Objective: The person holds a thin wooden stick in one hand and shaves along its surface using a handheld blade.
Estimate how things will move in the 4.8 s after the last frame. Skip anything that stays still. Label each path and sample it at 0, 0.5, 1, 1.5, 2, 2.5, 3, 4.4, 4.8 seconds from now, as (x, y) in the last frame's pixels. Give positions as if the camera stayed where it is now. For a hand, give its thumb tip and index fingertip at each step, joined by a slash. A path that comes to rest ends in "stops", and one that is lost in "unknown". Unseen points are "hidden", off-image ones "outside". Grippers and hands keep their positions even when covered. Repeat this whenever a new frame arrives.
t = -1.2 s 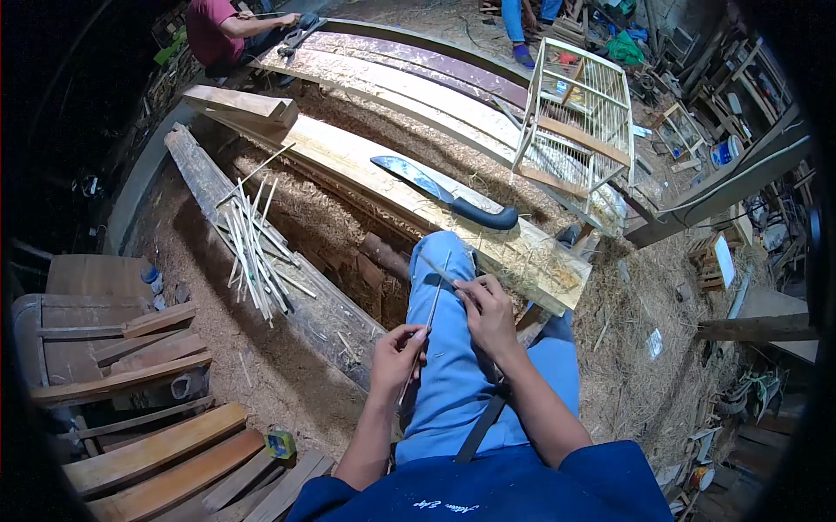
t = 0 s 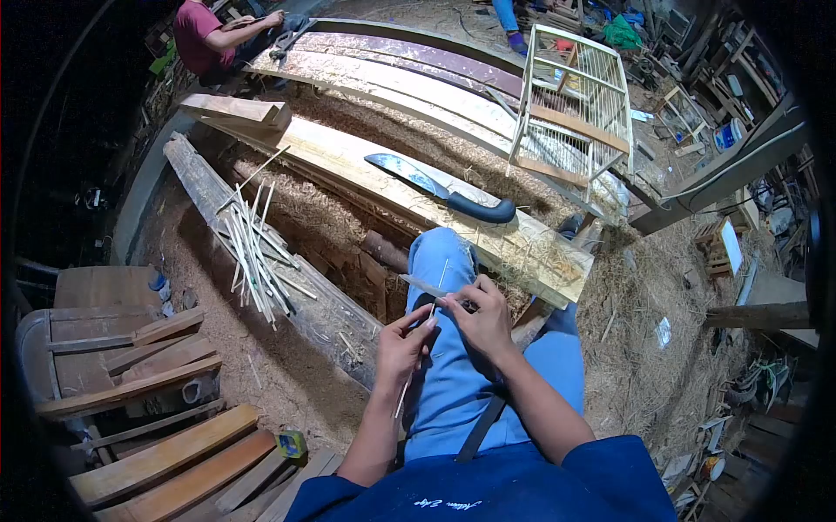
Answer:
thin wooden stick: (425, 333) (423, 335) (424, 336) (422, 339) (419, 344) (416, 352) (429, 311) (424, 325) (419, 345)
small knife with dark handle: (441, 295) (441, 296) (443, 293) (440, 299) (437, 292) (456, 284) (470, 272) (442, 287) (446, 283)
left hand: (434, 321)/(431, 309) (434, 319)/(433, 313) (432, 321)/(432, 315) (430, 321)/(431, 317) (429, 328)/(428, 322) (425, 333)/(425, 325) (437, 293)/(434, 282) (435, 307)/(430, 293) (434, 325)/(426, 311)
right hand: (448, 302)/(454, 298) (445, 303)/(455, 300) (445, 300)/(456, 299) (444, 306)/(455, 304) (439, 297)/(453, 299) (454, 284)/(459, 282) (479, 277)/(471, 260) (460, 306)/(449, 286) (460, 300)/(451, 280)

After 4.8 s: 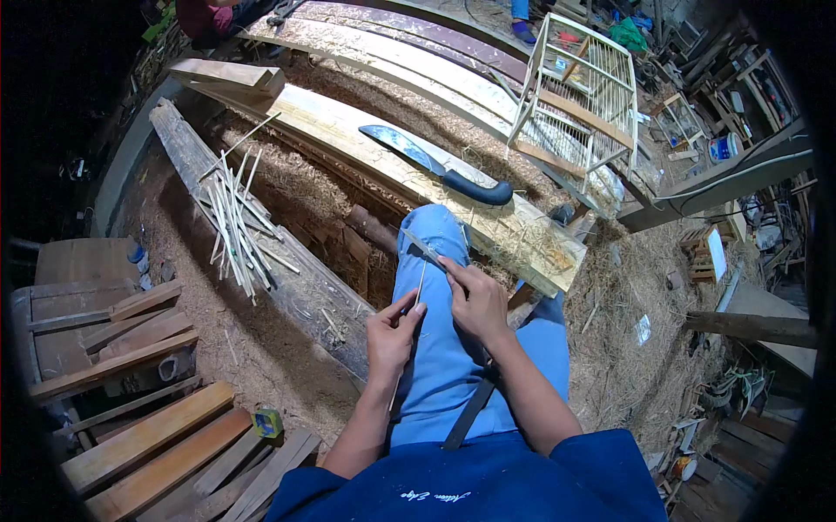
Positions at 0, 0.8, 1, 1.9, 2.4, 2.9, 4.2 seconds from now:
thin wooden stick: (409, 326) (407, 325) (407, 328) (408, 327) (408, 322) (418, 307) (415, 308)
left hand: (426, 306)/(418, 290) (421, 307)/(418, 293) (420, 311)/(420, 298) (420, 309)/(418, 296) (420, 303)/(418, 287) (425, 284)/(428, 272) (429, 287)/(429, 273)

